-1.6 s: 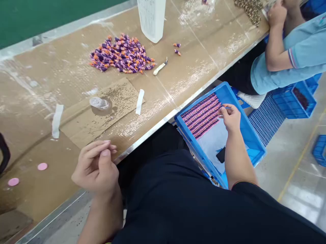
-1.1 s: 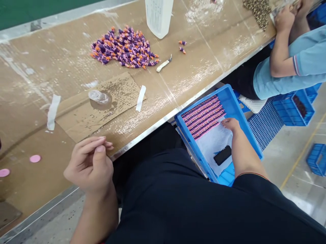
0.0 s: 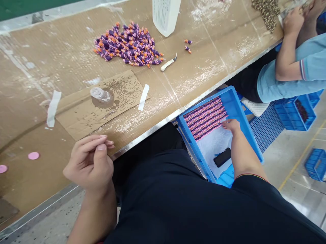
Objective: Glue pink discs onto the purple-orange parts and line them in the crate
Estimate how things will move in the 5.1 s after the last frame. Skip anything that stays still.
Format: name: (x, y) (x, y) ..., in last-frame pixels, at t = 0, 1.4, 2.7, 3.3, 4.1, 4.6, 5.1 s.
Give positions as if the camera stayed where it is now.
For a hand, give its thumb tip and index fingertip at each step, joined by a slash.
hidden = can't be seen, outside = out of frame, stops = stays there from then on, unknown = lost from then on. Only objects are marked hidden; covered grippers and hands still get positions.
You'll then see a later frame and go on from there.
left hand: (105, 142)/(104, 139) (105, 142)/(103, 139) (104, 144)/(101, 141) (105, 161)/(111, 156) (66, 189)/(51, 203) (79, 177)/(64, 186) (90, 166)/(87, 163)

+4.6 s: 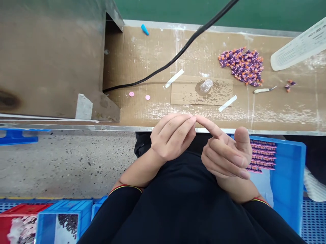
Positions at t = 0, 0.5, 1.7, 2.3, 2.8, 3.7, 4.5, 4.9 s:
left hand: (191, 123)/(199, 122) (193, 122)/(200, 119) (187, 124)/(195, 124) (192, 124)/(196, 124) (194, 125)/(198, 126) (191, 123)/(196, 125) (195, 124)/(200, 125) (192, 124)/(195, 128)
right hand: (241, 125)/(199, 119) (246, 122)/(196, 118) (248, 121)/(193, 121) (248, 125)/(191, 122) (227, 176)/(199, 120) (241, 159)/(196, 117) (233, 169)/(196, 117) (222, 170)/(194, 120)

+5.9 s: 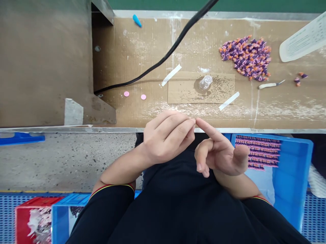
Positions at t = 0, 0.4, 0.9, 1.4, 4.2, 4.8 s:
left hand: (189, 123)/(195, 126) (190, 125)/(194, 127) (188, 124)/(190, 134) (185, 121)/(190, 128) (10, 78)/(12, 84) (59, 154)/(67, 150)
right hand: (248, 148)/(195, 119) (219, 175)/(196, 120) (214, 172)/(194, 122) (224, 167)/(194, 123) unknown

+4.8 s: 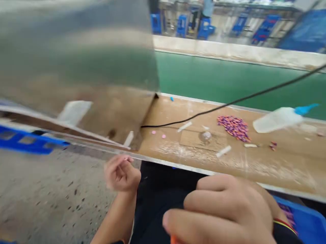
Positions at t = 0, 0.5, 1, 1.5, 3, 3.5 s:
purple-orange part: (174, 240) (203, 155) (211, 134) (211, 133) (193, 150) (193, 150)
pink disc: (130, 160) (184, 141) (190, 147) (188, 144) (190, 148) (191, 149)
left hand: (125, 158)/(124, 158) (181, 144)/(184, 143) (191, 147)/(194, 144) (188, 145)/(190, 144) (190, 150)/(190, 148) (192, 151)/(190, 149)
right hand: (164, 236)/(177, 228) (220, 173)/(212, 173) (213, 134)/(211, 134) (212, 134)/(210, 136) (195, 153)/(192, 150) (194, 153)/(192, 150)

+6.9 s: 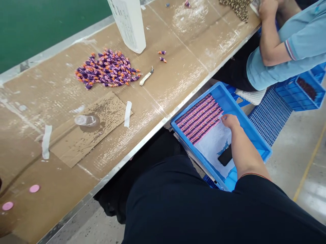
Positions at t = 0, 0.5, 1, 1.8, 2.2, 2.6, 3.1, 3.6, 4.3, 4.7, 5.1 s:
purple-orange part: hidden hidden hidden hidden hidden hidden hidden hidden (133, 105) (75, 124) (79, 125)
pink disc: hidden hidden hidden (34, 222) (49, 188) (50, 188) (51, 187) (57, 183) (50, 186) (49, 189) (46, 190)
pile of purple-orange parts: (107, 69) (107, 69) (107, 69) (102, 76) (99, 76) (104, 76) (103, 87) (105, 87) (107, 83) stops
right hand: (222, 118)/(222, 119) (115, 178)/(124, 165) unknown

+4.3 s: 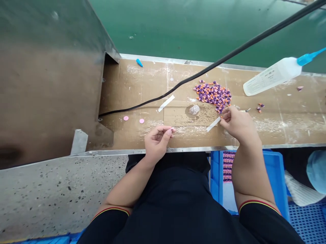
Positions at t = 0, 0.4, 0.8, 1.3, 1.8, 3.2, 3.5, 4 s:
purple-orange part: (222, 118) (201, 107) (196, 107) (191, 116) (184, 134) (179, 140) stops
pink disc: (172, 129) (171, 130) (170, 129) (171, 128) (175, 127) (176, 139) (177, 139) (178, 141)
left hand: (171, 129)/(172, 130) (169, 130)/(171, 130) (173, 132)/(170, 129) (173, 130)/(170, 125) (175, 131)/(178, 126) (175, 139)/(175, 138) (176, 141)/(175, 139) (177, 144)/(178, 142)
right hand: (221, 119)/(222, 116) (203, 109)/(200, 109) (197, 108)/(195, 110) (193, 118)/(191, 118) (184, 135)/(184, 133) (182, 142)/(179, 143) (181, 142)/(178, 144) (181, 145)/(179, 147)

